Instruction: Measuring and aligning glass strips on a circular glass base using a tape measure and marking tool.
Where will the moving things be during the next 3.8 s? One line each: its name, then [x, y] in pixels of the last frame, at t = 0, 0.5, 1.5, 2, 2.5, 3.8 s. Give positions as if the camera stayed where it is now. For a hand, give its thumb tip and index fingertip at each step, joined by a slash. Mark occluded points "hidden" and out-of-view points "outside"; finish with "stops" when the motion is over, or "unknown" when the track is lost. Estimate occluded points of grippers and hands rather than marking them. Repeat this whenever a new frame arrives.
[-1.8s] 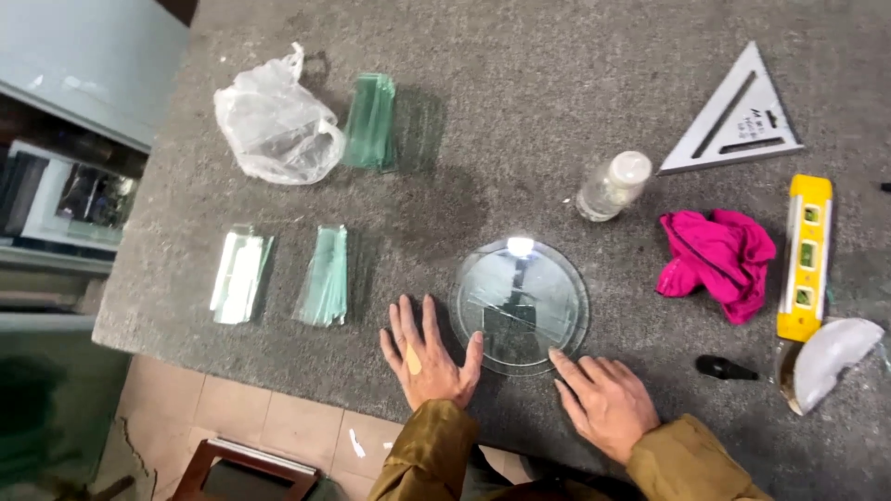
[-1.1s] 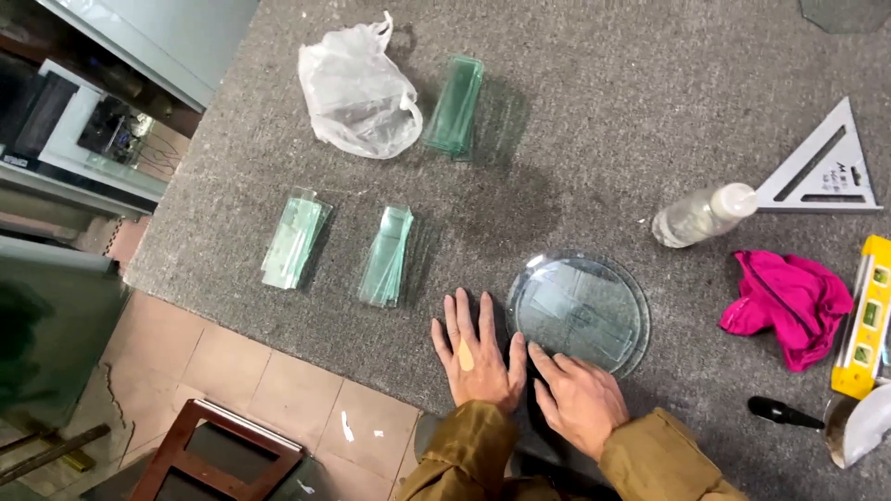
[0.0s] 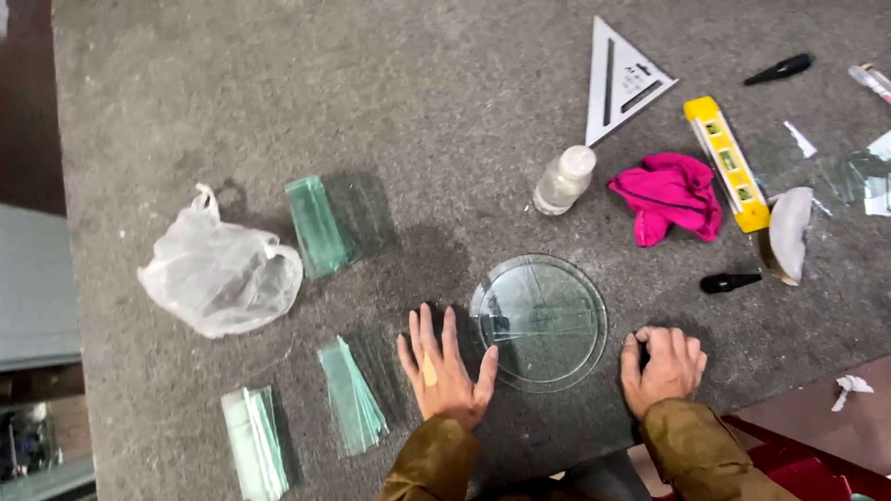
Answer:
left hand: [494, 348]/[449, 309] [496, 344]/[448, 305] [497, 347]/[443, 304] [495, 347]/[446, 306] [495, 346]/[447, 306] [506, 416]/[456, 375]

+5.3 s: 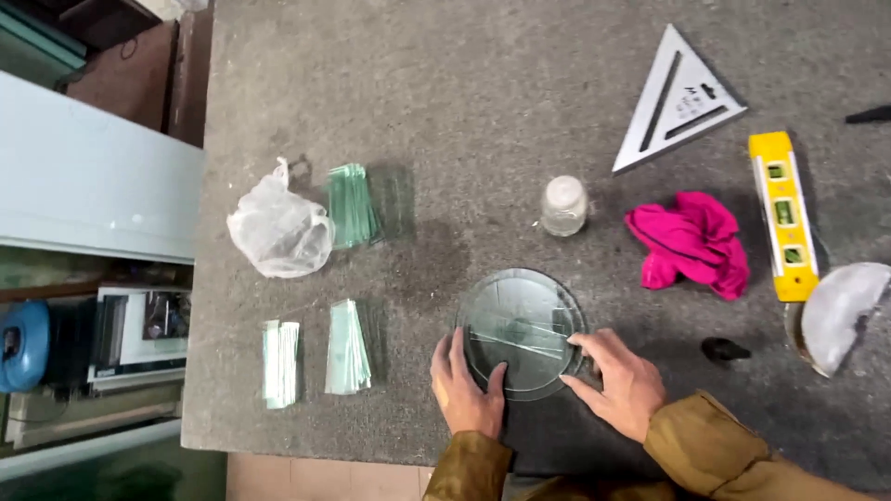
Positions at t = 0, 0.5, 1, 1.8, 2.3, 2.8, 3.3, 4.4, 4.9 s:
left hand: [499, 364]/[457, 331] [489, 350]/[486, 307] [486, 347]/[482, 311] [487, 346]/[482, 316] [461, 337]/[464, 320] [455, 336]/[454, 317] [458, 346]/[458, 319] [457, 367]/[440, 341] [478, 412]/[444, 388]
right hand: [567, 379]/[573, 341] [557, 366]/[568, 335] [557, 363]/[569, 333] [561, 356]/[564, 323] [578, 353]/[571, 345] [577, 352]/[574, 344] [582, 349]/[588, 343] outside unknown

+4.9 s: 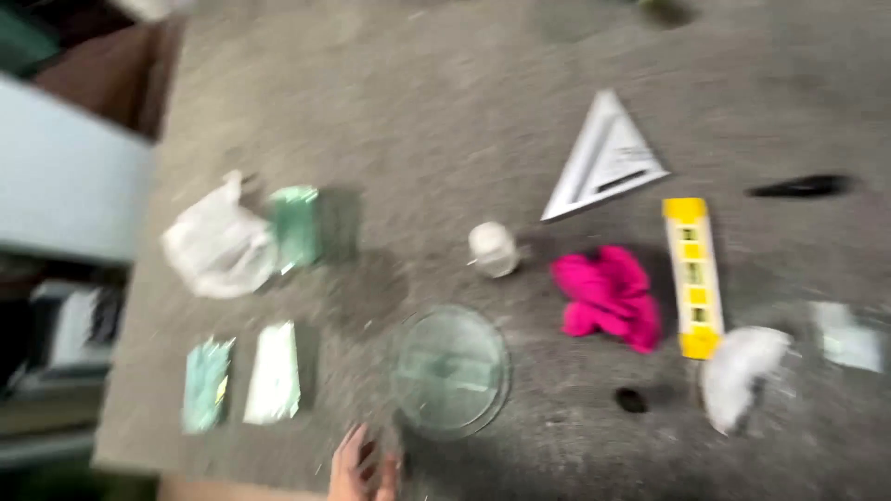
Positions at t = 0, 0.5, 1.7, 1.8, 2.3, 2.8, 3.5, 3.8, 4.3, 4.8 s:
orange and black tape measure: hidden hidden [582, 482] [582, 474] [602, 486] outside outside [646, 481] [594, 431] [583, 432]
left hand: [388, 464]/[359, 436] [489, 498]/[490, 472] [394, 448]/[391, 433] [387, 441]/[378, 422] [399, 430]/[378, 403] [512, 489]/[499, 443] [642, 430]/[645, 420] [646, 428]/[649, 406] [439, 415]/[401, 386] [423, 390]/[379, 367]

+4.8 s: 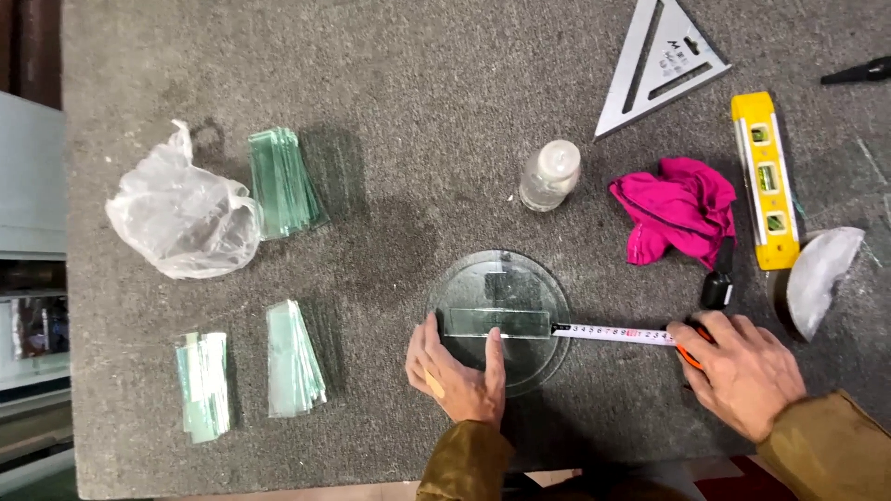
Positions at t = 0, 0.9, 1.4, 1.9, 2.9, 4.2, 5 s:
orange and black tape measure: [695, 347] [697, 350] [575, 327] [567, 327] [565, 325] [639, 397] [598, 413]
left hand: [494, 331]/[432, 316] [485, 335]/[417, 323] [450, 354]/[408, 340] [455, 354]/[427, 332] [460, 354]/[428, 334] [509, 333]/[509, 302] [512, 330]/[509, 302]
right hand: [684, 359]/[674, 329] [687, 362]/[676, 330] [573, 343]/[563, 318] [564, 345]/[548, 314] [563, 341]/[546, 309] [620, 404]/[637, 373] [573, 430]/[583, 381]

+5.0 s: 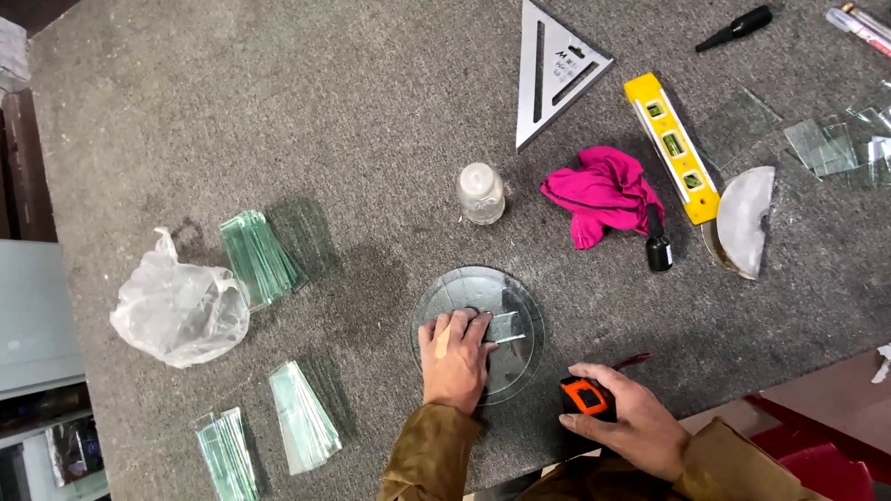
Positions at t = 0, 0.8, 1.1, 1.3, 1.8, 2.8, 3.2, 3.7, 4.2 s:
orange and black tape measure: [586, 398] [546, 414] [515, 441] [507, 443] [440, 447] [416, 366] [421, 386] [427, 411] [433, 436]
left hand: [495, 340]/[486, 316] [558, 431]/[529, 390] [521, 442]/[513, 414] [516, 438]/[505, 428] [453, 434]/[431, 425] [430, 358]/[414, 346] [435, 355]/[428, 341] [430, 355]/[424, 340] [461, 446]/[420, 409]
right hand: [564, 419]/[568, 371] [555, 403]/[546, 381] [540, 431]/[532, 428] [533, 431]/[537, 437] [548, 418]/[547, 422] [526, 332]/[524, 329] [524, 331]/[526, 328] [525, 330]/[527, 326] [558, 342]/[559, 339]

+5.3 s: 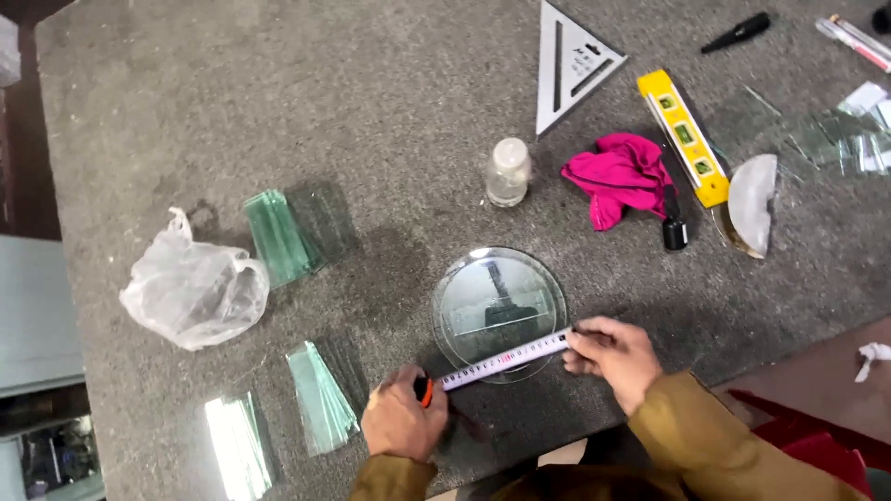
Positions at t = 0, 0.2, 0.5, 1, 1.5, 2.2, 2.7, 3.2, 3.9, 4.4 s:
orange and black tape measure: [420, 392] [427, 378] [427, 362] [421, 356] [419, 355] [417, 347] [419, 341] [442, 416] [564, 400] [624, 350]
left hand: [441, 384]/[425, 378] [443, 369]/[431, 368] [444, 357]/[426, 354] [438, 351]/[419, 350] [439, 350]/[420, 347] [442, 342]/[414, 339] [448, 336]/[422, 337] [463, 405]/[446, 410] [537, 400]/[542, 386] [477, 366]/[472, 377]
right hand: [572, 346]/[568, 332] [557, 326]/[560, 316] [564, 310]/[558, 310] [558, 312]/[556, 311] [558, 313]/[556, 313] [559, 314]/[556, 313] [559, 314]/[556, 314] [577, 322]/[576, 324] [557, 409]/[531, 376] [618, 360]/[602, 349]

